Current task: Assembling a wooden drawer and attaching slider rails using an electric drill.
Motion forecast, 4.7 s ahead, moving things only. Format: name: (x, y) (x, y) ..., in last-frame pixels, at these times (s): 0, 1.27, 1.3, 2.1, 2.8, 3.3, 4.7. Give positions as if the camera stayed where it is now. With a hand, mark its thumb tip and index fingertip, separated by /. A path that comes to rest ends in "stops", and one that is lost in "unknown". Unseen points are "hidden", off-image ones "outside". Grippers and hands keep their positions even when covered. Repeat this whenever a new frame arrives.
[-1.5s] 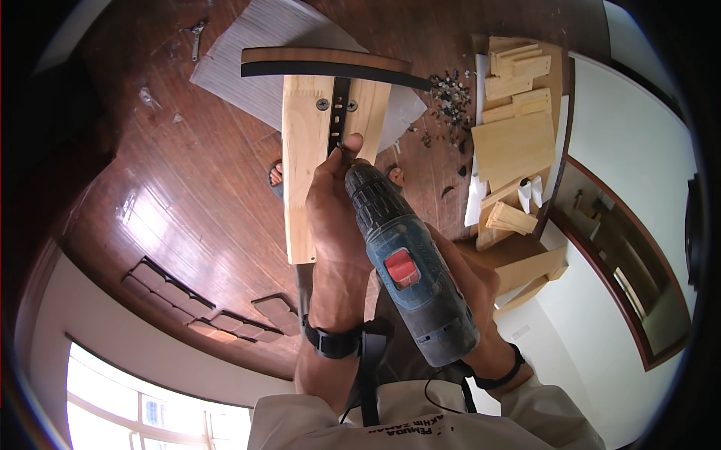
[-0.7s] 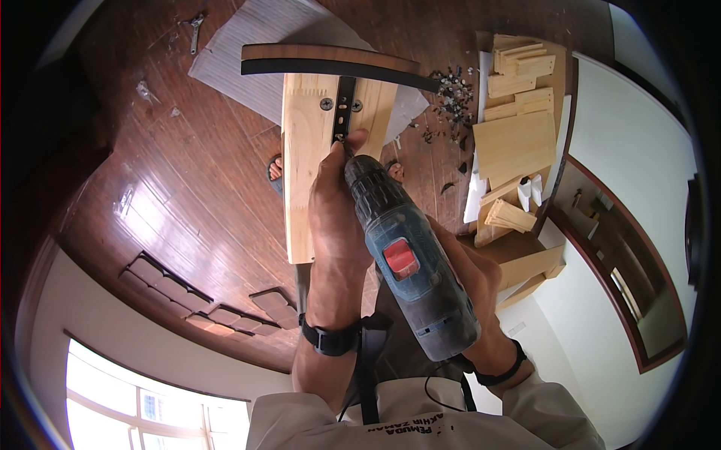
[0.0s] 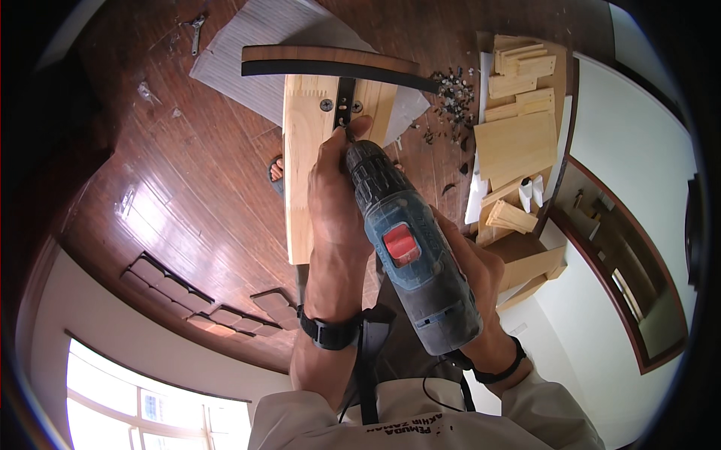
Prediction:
blue cordless drill: hidden (403, 245) (402, 246) (415, 237) (416, 230) (464, 263) (415, 311)
black slider rail: (344, 112) (329, 167) (329, 168) (342, 168) (341, 169) (333, 169) (333, 169)
left hand: (329, 139)/(364, 124) (317, 260)/(295, 247) (317, 260)/(295, 248) (325, 259)/(301, 243) (325, 260)/(302, 247) (272, 270)/(264, 262) (316, 269)/(319, 259)

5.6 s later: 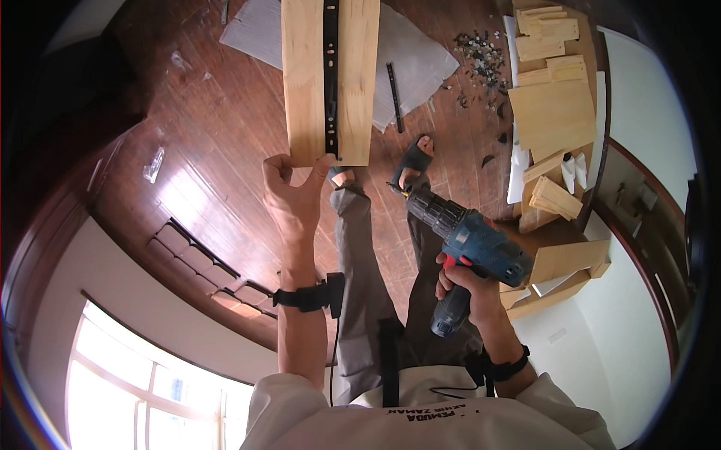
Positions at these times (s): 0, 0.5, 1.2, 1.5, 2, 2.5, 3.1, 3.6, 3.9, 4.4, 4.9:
blue cordless drill: (471, 247) (472, 242) (471, 245) (457, 253) (456, 259) (458, 258) (445, 264) (406, 238) (404, 229) (384, 228) (394, 224)
small dark screw: hidden hidden hidden hidden (352, 208) (343, 229) (340, 183) (343, 137) (343, 132) (333, 129) hidden
left hand: (324, 157)/(294, 162) (331, 155)/(295, 138) (288, 188)/(286, 175) (321, 216)/(328, 201) (342, 209)/(349, 193) (336, 231)/(343, 216) (326, 177)/(345, 175) (337, 145)/(362, 138) (336, 144)/(363, 140) (335, 162)/(327, 158) (340, 161)/(334, 156)
right hand: (447, 272)/(442, 256) (447, 270)/(443, 251) (444, 270)/(441, 250) (433, 281)/(430, 258) (431, 292)/(427, 264) (436, 295)/(430, 266) (411, 293)/(409, 279) (386, 270)/(408, 233) (387, 260)/(408, 226) (383, 253)/(395, 224) (387, 254)/(399, 229)

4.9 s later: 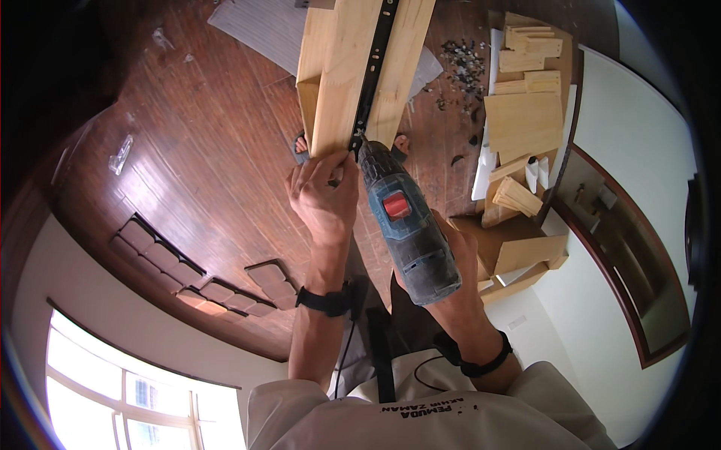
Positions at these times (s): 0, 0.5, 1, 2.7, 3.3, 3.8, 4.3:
blue cordless drill: (408, 225) (412, 221) (407, 218) (503, 190) (466, 183) (420, 143) (424, 138)
wooden drawer with dark front: (360, 70) (359, 70) (361, 66) (365, 66) (341, 84) (258, 57) (243, 37)
black slider rail: (373, 67) (373, 66) (374, 63) (367, 66) (343, 85) (189, 52) (164, 61)
left hand: (347, 161)/(341, 155) (347, 162)/(342, 154) (344, 162)/(341, 154) (339, 170)/(294, 143) (337, 164)/(289, 137) (271, 120)/(276, 86) (261, 95)/(269, 61)
right hand: (400, 253)/(413, 230) (403, 245)/(420, 221) (404, 240)/(419, 227) (479, 215)/(495, 202) (458, 201)/(464, 195) (421, 154)/(431, 147) (420, 94)/(423, 80)

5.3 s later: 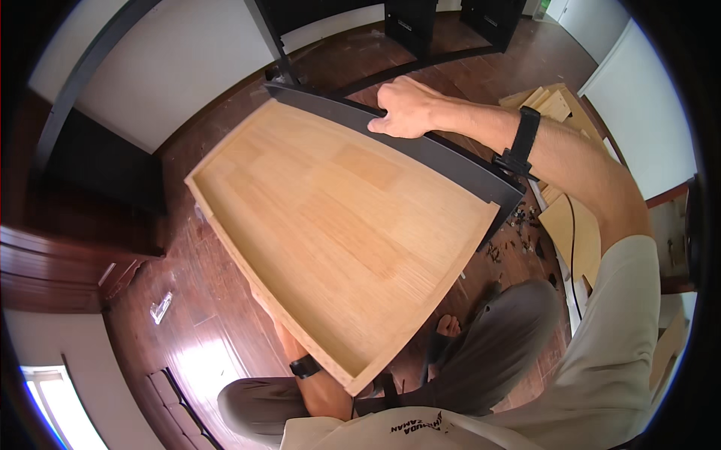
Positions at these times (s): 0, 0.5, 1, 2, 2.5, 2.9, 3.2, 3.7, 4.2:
wooden drawer with dark front: (344, 225) (396, 226) (431, 223) (355, 191) (325, 190) stops
black slider rail: (413, 275) (413, 275) (413, 275) (413, 275) (413, 275) (413, 275) (408, 275) (423, 279) (452, 264)
left hand: (299, 287)/(320, 267) (311, 290)/(330, 271) (348, 294)/(367, 274) (337, 324)/(354, 312) (391, 347)/(385, 356) (403, 295)/(385, 300) (393, 294)/(381, 302) (408, 298)/(405, 302) (453, 312)/(453, 308)
right hand: (376, 126)/(401, 118) (413, 136)/(434, 123) (388, 121)/(395, 108) (270, 48)/(274, 54) (518, 290)/(518, 293) (494, 265)/(496, 265) (498, 260)/(502, 253) (494, 266)/(492, 260) (489, 268)/(489, 262)

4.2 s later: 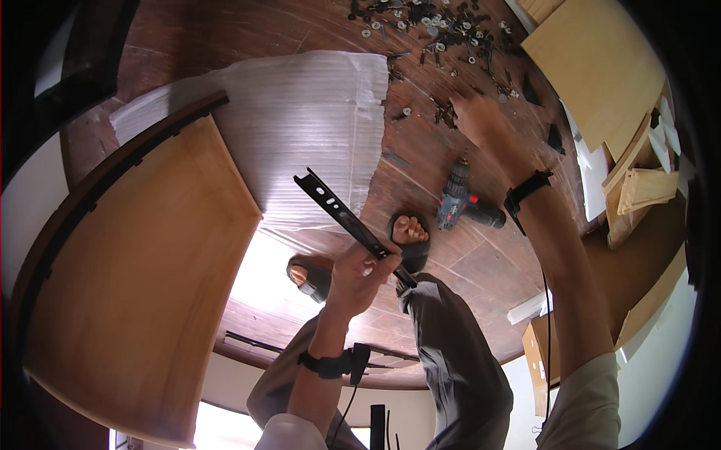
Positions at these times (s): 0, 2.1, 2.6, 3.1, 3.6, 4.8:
blue cordless drill: (458, 198) outside outside outside outside outside
black slider rail: (355, 227) (105, 368) (119, 368) stops
left hand: (393, 258)/(393, 249) (113, 363)/(111, 357) (173, 445)/(182, 441) outside outside outside
right hand: (457, 114)/(455, 103) outside outside outside outside outside

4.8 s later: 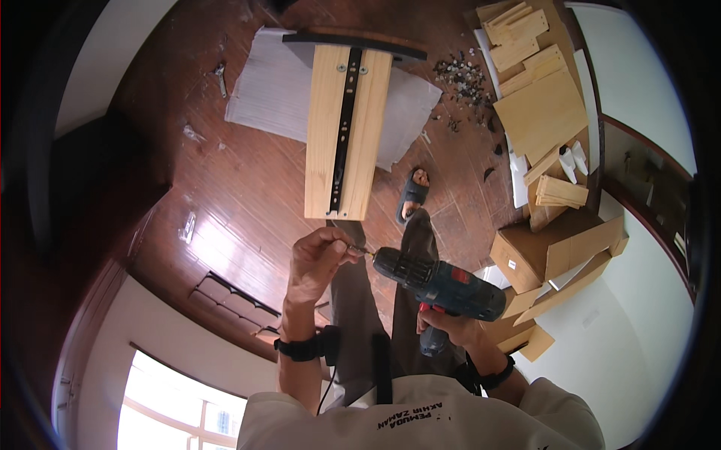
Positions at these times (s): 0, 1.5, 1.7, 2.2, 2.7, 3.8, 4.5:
blue cordless drill: (445, 288) (449, 169) (444, 169) (451, 168) (443, 161) (447, 100) (457, 113)
black slider rail: (344, 130) (347, 123) (347, 124) (347, 123) (347, 123) (364, 119) (368, 119)
small dark screw: (348, 246) (359, 80) (356, 80) (363, 83) (355, 78) (352, 64) (368, 70)
left hand: (338, 241)/(345, 236) (351, 141)/(339, 139) (352, 142)/(341, 140) (351, 139)/(340, 139) (353, 140)/(341, 141) (365, 134)/(355, 136) (368, 133)/(359, 133)
right hand: (422, 314)/(420, 296) (415, 188)/(412, 180) (414, 193)/(413, 176) (415, 199)/(421, 184) (414, 194)/(410, 173) (425, 139)/(430, 115) (442, 158)/(453, 116)

